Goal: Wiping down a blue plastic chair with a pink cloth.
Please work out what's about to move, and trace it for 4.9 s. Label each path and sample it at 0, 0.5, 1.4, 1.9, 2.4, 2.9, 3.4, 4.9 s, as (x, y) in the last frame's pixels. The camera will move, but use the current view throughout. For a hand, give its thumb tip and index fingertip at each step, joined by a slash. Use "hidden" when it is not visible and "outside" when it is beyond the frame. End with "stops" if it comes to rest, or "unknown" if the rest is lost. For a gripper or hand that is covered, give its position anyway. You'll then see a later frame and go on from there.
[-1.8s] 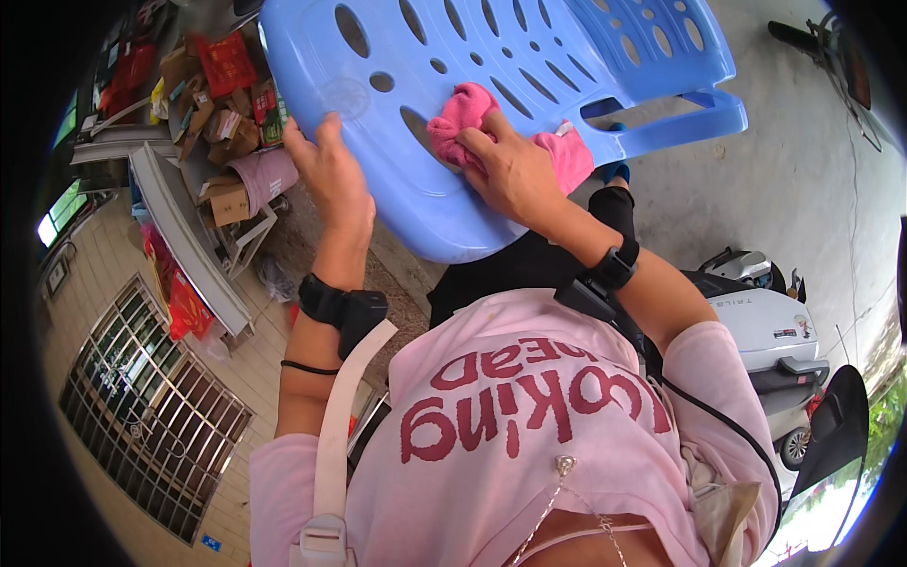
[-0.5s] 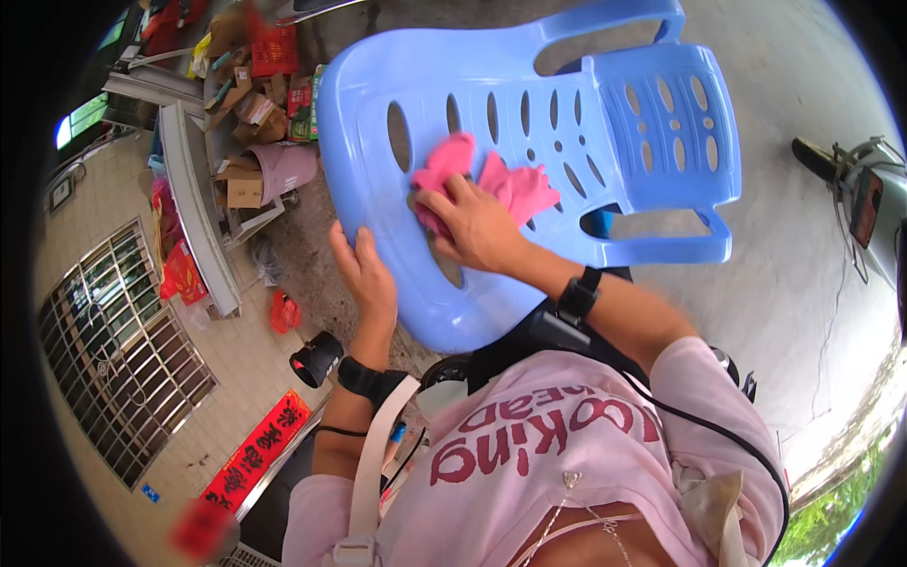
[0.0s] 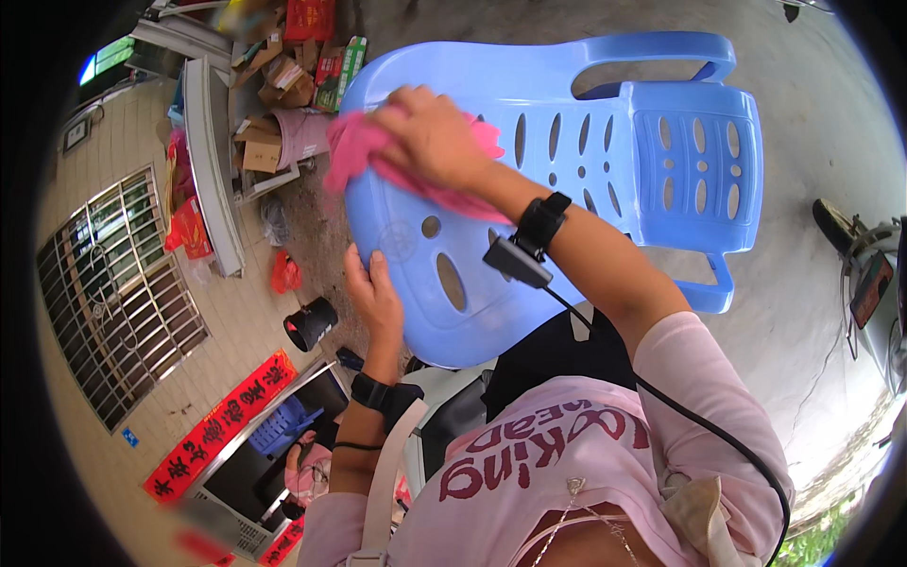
blue plastic chair: (581, 170) (582, 171) (587, 164) (593, 162) (594, 171) (599, 174) (600, 182) (516, 117)
pink cloth: (397, 153) (429, 117) (434, 100) (573, 153) (600, 184) (623, 266) (725, 295) (746, 194)
left hand: (377, 247)/(367, 234) (401, 243)/(365, 235) (399, 248)/(361, 243) (399, 250)/(360, 243) (390, 243)/(354, 237) (386, 235)/(357, 229) (397, 226)/(373, 214) (609, 234)/(561, 250)
right hand: (401, 128)/(393, 97) (398, 163)/(383, 129) (433, 97)/(427, 69) (520, 166)/(527, 147) (575, 210)/(582, 194) (651, 294)/(657, 273) (730, 291)/(729, 288) (750, 161)/(744, 160)

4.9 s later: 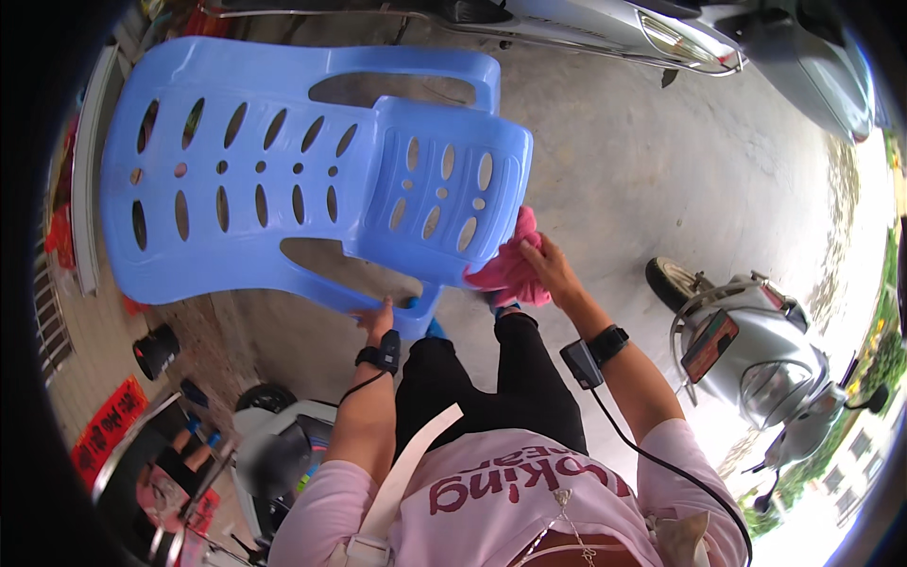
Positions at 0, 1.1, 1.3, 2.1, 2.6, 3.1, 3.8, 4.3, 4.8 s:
blue plastic chair: (312, 170) (324, 174) (327, 177) (332, 159) (331, 165) (334, 163) (324, 166) (322, 170) (316, 171)
pink cloth: (513, 265) (475, 76) (419, 72) (399, 155) (389, 194) (382, 242) (276, 219) (275, 262) (375, 309)
left hand: (386, 292)/(340, 305) (392, 310)/(355, 325) (394, 310)/(358, 325) (396, 301)/(357, 320) (394, 303)/(356, 323) (392, 303)/(354, 322) (379, 305)/(356, 320) (369, 311)/(357, 323) (369, 313)/(355, 331)
right hand: (519, 231)/(521, 228) (487, 77)/(473, 39) (413, 62)/(396, 41) (400, 203)/(395, 191) (379, 165)/(367, 150) (398, 223)/(380, 225) (299, 233)/(278, 231) (291, 266)/(267, 266) (380, 298)/(372, 298)

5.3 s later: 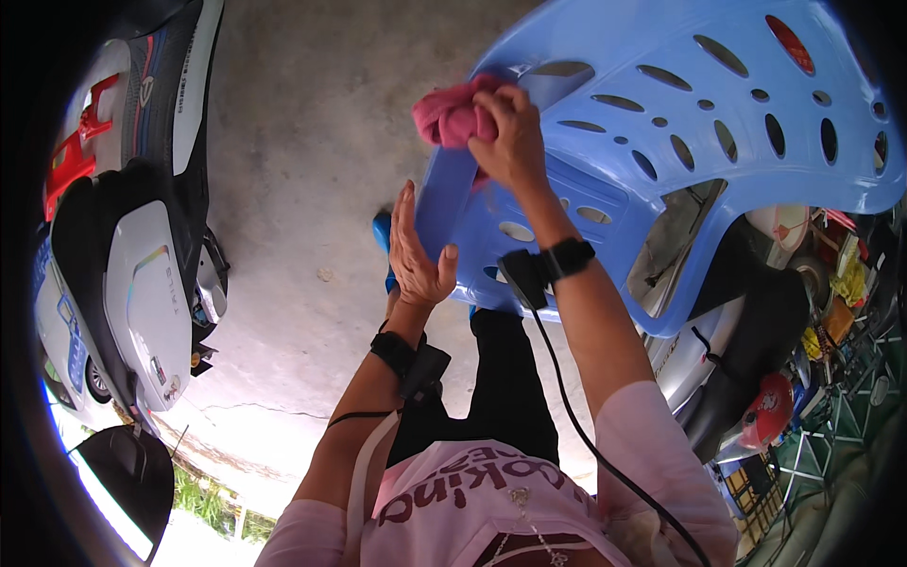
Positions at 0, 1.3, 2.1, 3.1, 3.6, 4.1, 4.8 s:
blue plastic chair: (628, 136) (592, 173) stops
pink cloth: (456, 116) (450, 188) (454, 124) (413, 186) (439, 313) (439, 263) (444, 262)
left hand: (453, 238)/(408, 188) (375, 258)/(373, 241) (428, 275)/(426, 263) (445, 277)/(439, 262) (433, 308)/(435, 279) (439, 266)/(423, 239) (430, 254)/(432, 239)
right hand: (471, 147)/(466, 116) (458, 176)/(447, 147) (457, 125)/(460, 98) (416, 200)/(406, 178) (461, 326)/(442, 296) unknown

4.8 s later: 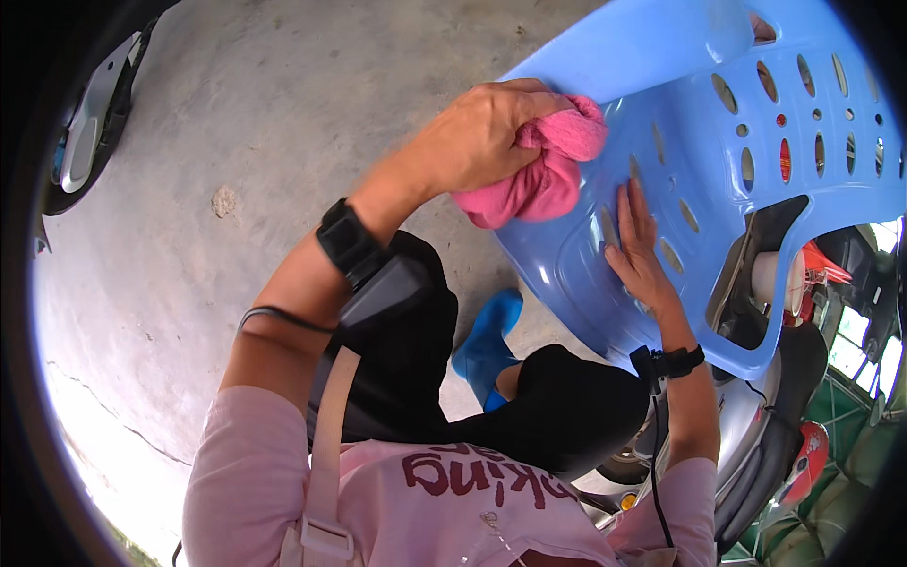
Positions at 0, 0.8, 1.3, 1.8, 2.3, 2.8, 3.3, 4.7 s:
pink cloth: (546, 163) (465, 172) (504, 167) (565, 193) (416, 151) (503, 160) (509, 159) (486, 143)
left hand: (523, 137)/(557, 100) (477, 140)/(498, 121) (522, 136)/(521, 118) (600, 167)/(612, 145) (425, 108)/(423, 91) (511, 141)/(525, 119) (541, 127)/(555, 104) (513, 123)/(491, 103)

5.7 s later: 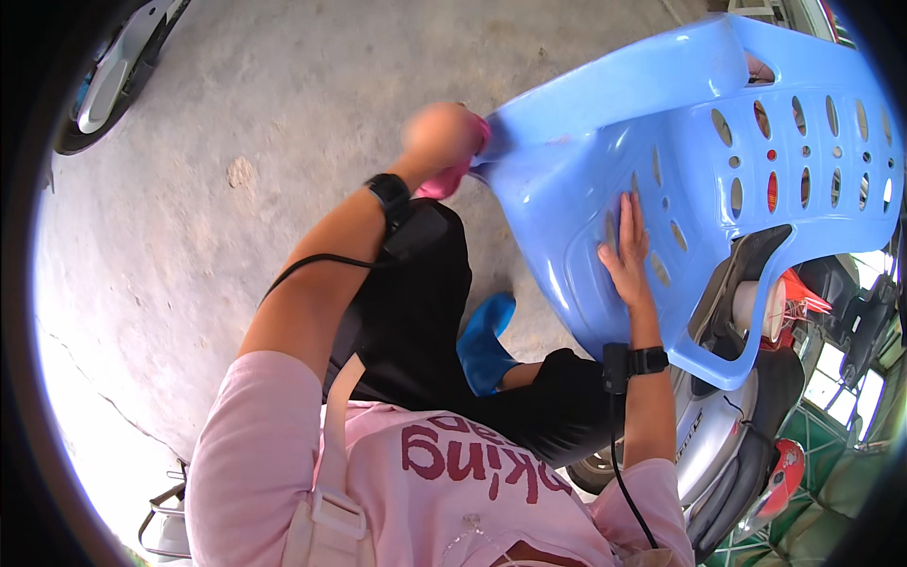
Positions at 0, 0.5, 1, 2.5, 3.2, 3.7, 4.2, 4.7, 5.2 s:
pink cloth: (456, 156) (435, 154) (501, 165) (418, 148) (464, 160) (421, 174) (447, 168) (532, 173) (604, 226)
left hand: (458, 117)/(443, 107) (441, 121)/(426, 124) (527, 145)/(528, 134) (442, 126)/(437, 124) (504, 147)/(506, 145) (442, 165)/(445, 158) (478, 145)/(487, 144) (576, 235)/(590, 216) (645, 221)/(650, 180)
right hand: (595, 244)/(628, 191) (595, 248)/(630, 194) (596, 249)/(632, 196) (596, 252)/(631, 198) (593, 250)/(629, 199) (594, 248)/(628, 196) (594, 246)/(628, 195) (587, 242)/(623, 193) (608, 251)/(651, 201)

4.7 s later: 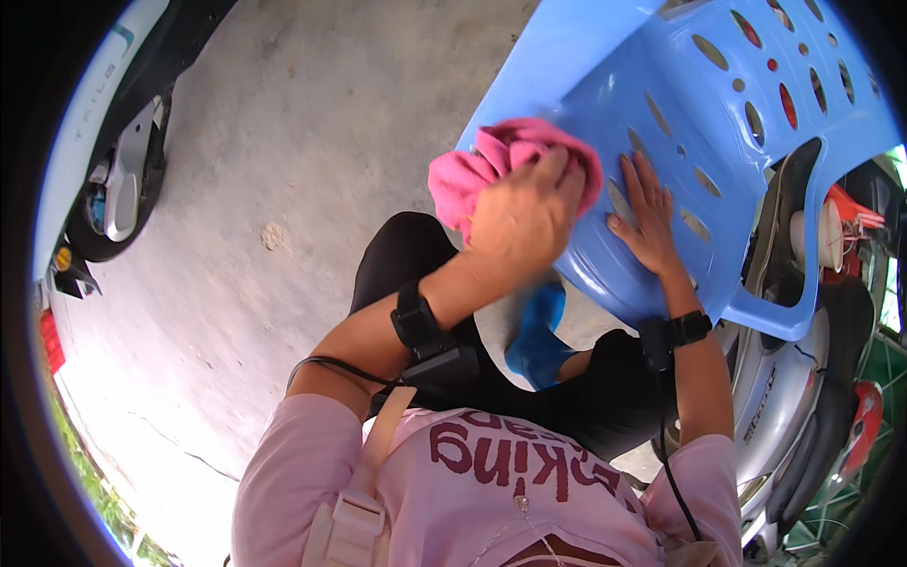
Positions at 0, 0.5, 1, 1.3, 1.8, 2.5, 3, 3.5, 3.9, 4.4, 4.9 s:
blue plastic chair: (727, 94) (727, 94) (724, 85) (686, 55) outside outside stops
pink cloth: (507, 170) (600, 196) (567, 179) (646, 203) (600, 200) (776, 203) (746, 104) (741, 164) (601, 58) (495, 173) (593, 97)
left hand: (571, 215)/(578, 191) (639, 176)/(632, 132) outside outside outside (444, 160)/(452, 112) (443, 157)/(446, 115) (448, 146)/(446, 108) (449, 140)/(447, 105) (430, 130)/(428, 116) (426, 120)/(425, 102)
right hand: (599, 215)/(620, 155) (611, 221)/(642, 154) (579, 218)/(589, 184) (658, 206)/(664, 191) (610, 215)/(623, 194) (757, 220)/(781, 173) (755, 114)/(751, 89) (729, 169)/(721, 139) (573, 75)/(573, 26) (485, 221)/(478, 189) (547, 143)/(552, 102)

